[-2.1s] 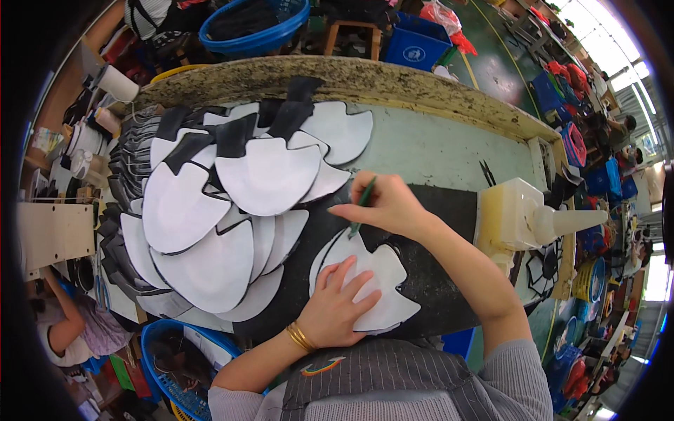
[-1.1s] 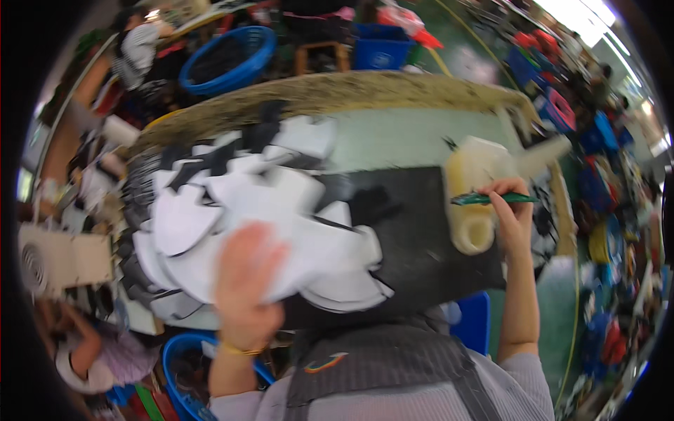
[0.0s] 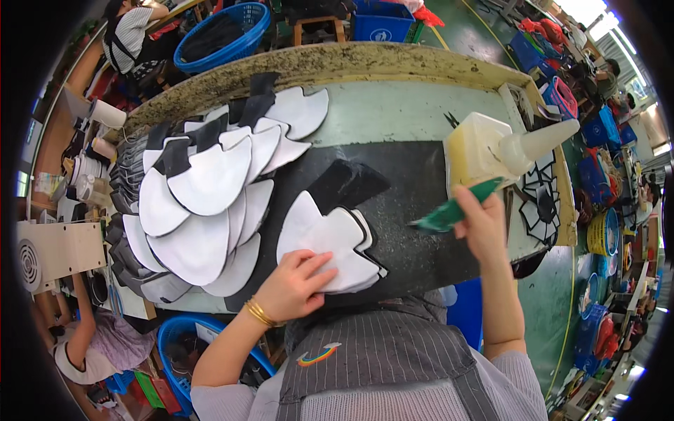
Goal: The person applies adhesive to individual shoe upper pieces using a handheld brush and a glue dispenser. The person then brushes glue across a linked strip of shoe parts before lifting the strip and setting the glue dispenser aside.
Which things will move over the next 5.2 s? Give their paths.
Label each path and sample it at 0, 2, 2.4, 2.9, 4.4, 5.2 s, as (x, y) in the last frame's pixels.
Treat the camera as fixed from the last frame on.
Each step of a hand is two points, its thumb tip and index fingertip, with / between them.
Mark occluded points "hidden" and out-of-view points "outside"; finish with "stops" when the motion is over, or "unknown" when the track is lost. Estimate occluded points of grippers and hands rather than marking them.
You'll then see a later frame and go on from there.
green glue brush: (455, 209) (390, 245) (413, 261) (496, 208) (379, 130) (342, 147)
white shoe upper with black tab: (324, 244) (329, 241) (336, 239) (330, 243) (341, 247) (340, 248)
left hand: (321, 296)/(334, 271) (324, 285)/(347, 278) (322, 280)/(350, 271) (311, 285)/(340, 275) (336, 292)/(354, 269) (336, 298)/(355, 269)
right hand: (455, 191)/(453, 200) (377, 256)/(386, 257) (405, 258)/(414, 259) (493, 198)/(492, 207) (348, 157)/(361, 148) (325, 158)/(348, 154)

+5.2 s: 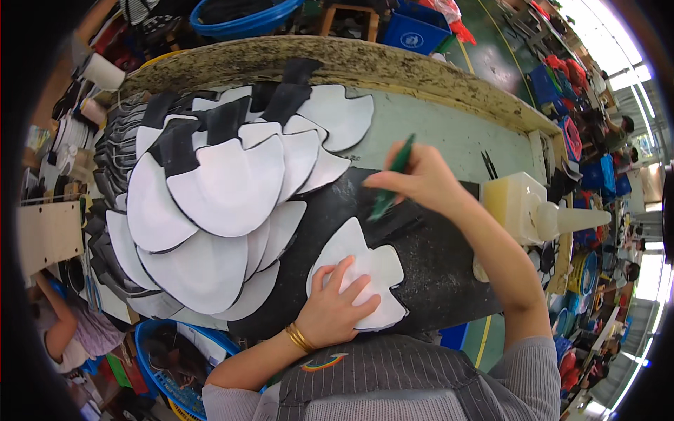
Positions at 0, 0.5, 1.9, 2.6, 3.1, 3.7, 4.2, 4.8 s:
green glue brush: (393, 177) (354, 207) (501, 230) (528, 263) (498, 279) (418, 248) (401, 233) (408, 256)
white shoe upper with black tab: (360, 276) (361, 279) (336, 279) (211, 207) stops
left hand: (349, 326)/(376, 303) (347, 327)/(375, 305) (321, 334)/(358, 305) (339, 325)/(356, 302) (342, 324)/(369, 305) (354, 329)/(380, 309) (353, 326)/(379, 309) (350, 320)/(377, 308)
right hand: (372, 186)/(395, 184) (349, 222)/(360, 207) (488, 218)/(497, 223) (538, 246)/(530, 250) (508, 257)/(504, 265) (400, 237)/(413, 245) (392, 232)/(405, 239) (393, 255)/(408, 256)

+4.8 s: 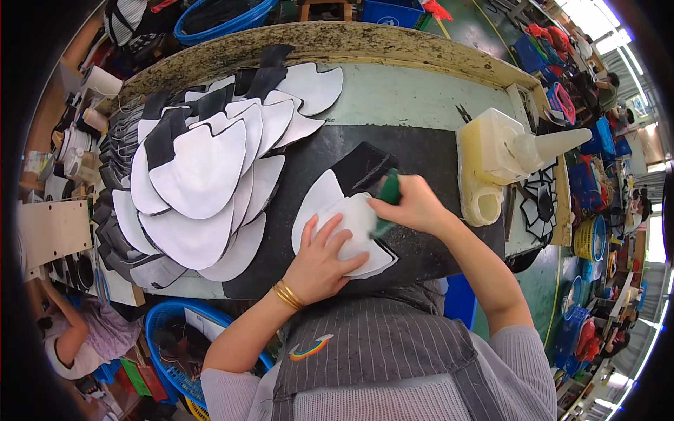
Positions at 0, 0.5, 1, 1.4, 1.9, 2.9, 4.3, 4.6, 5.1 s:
green glue brush: (388, 200) (397, 239) (415, 173) (336, 164) (406, 124) (335, 156) (393, 189) (394, 193) (389, 205)
white shoe upper with black tab: (340, 223) (341, 224) (342, 226) (345, 240) (347, 239) (342, 231) (186, 215) stops
left hand: (343, 277)/(367, 259) (340, 277)/(363, 264) (341, 277)/(361, 263) (349, 281)/(361, 273) (353, 277)/(360, 272) (342, 278)/(360, 263) (332, 278)/(355, 259) (336, 281)/(362, 263) (341, 274)/(362, 266)
right hand: (371, 199)/(388, 201) (383, 236)/(394, 237) (396, 172)/(406, 179) (328, 170)/(345, 165) (378, 146)/(390, 137) (332, 162)/(340, 161) (387, 186)/(394, 194) (379, 186)/(392, 193) (374, 208)/(386, 210)

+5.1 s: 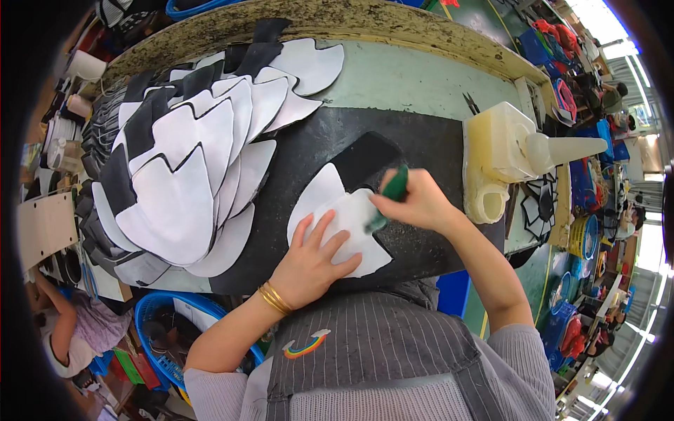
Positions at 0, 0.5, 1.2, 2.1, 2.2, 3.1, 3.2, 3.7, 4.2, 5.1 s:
green glue brush: (390, 196) (407, 245) (341, 153) (380, 123) (396, 117) (466, 221) (464, 212) (453, 158) (475, 133) (494, 140)
plastic glue dispenser: (497, 149) (497, 149) (497, 149) (497, 149) (497, 149) (497, 149) (494, 153) (462, 95) (479, 86) (470, 82)
linked strip of gray and black shoe parts: (539, 204) (539, 204) (539, 204) (539, 204) (539, 204) (539, 204) (539, 204) (533, 179) (543, 190) (505, 210)
left hand: (334, 267)/(357, 259) (331, 259)/(355, 250) (342, 272)/(357, 264) (332, 269)/(355, 258) (334, 267)/(355, 257) (451, 177)/(475, 108) (467, 167)/(493, 102) (456, 103)/(461, 50) (479, 103)/(485, 48) (480, 248)/(494, 224)
right hand: (373, 199)/(386, 201) (393, 239)/(407, 237) (324, 167)/(343, 156) (364, 132)/(373, 129) (381, 125)/(393, 123) (466, 234)/(472, 221) (464, 234)/(471, 216) (515, 199)/(539, 194) (541, 223)/(546, 208) (571, 157)/(572, 157)

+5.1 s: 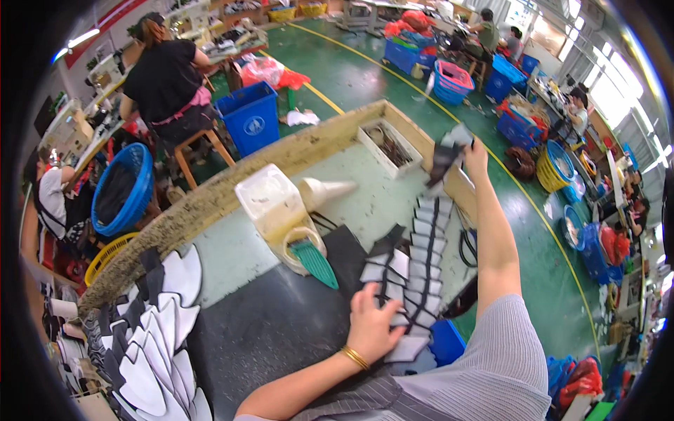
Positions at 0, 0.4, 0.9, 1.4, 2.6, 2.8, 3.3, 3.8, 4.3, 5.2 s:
green glue brush: (314, 263) (314, 263) (314, 263) (314, 263) (314, 263) (314, 263) (314, 263) (314, 263) (311, 261) (307, 291)
linked strip of gray and black shoe parts: (419, 268) (421, 323) (328, 343) (320, 366) (303, 366) (321, 351) (323, 352) (331, 349) (329, 346) (290, 373)
left hand: (402, 329)/(400, 302) (324, 390)/(293, 395) outside (197, 349)/(178, 345) outside outside outside outside outside outside
right hand: (467, 145)/(468, 143) (541, 112)/(541, 94) (451, 224)/(442, 209) (377, 354)/(361, 329) outside outside (426, 283)/(450, 255) (481, 215)/(458, 213) (341, 257)/(316, 244) (305, 254)/(304, 255)

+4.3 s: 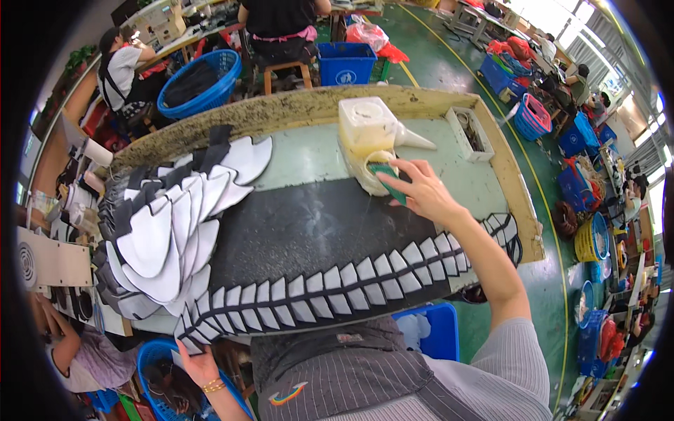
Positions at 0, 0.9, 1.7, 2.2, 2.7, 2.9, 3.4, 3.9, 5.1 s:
green glue brush: (389, 181) (375, 205) (169, 308) (233, 304) (425, 177) (401, 161) (403, 151) (305, 283) (523, 224)
linked strip of gray and black shoe parts: (342, 289) (301, 294) (247, 304) (282, 299) (339, 291) (344, 294) (345, 297) (342, 296) (353, 282)
left hand: (174, 344)/(176, 333) (189, 341)/(187, 333) (198, 340)/(194, 331) (189, 343)/(186, 337) (180, 348)/(182, 338) (177, 348)/(178, 338) (176, 348)/(179, 339) (174, 346)/(176, 337) (154, 340)/(157, 329)
right hand: (406, 197)/(393, 174) (379, 178)/(376, 180) (185, 308)/(186, 299) (254, 305)/(258, 296) (433, 166)/(429, 172) (402, 149)/(401, 152) (409, 131)/(406, 139) (304, 292)/(309, 280) (516, 210)/(518, 212)

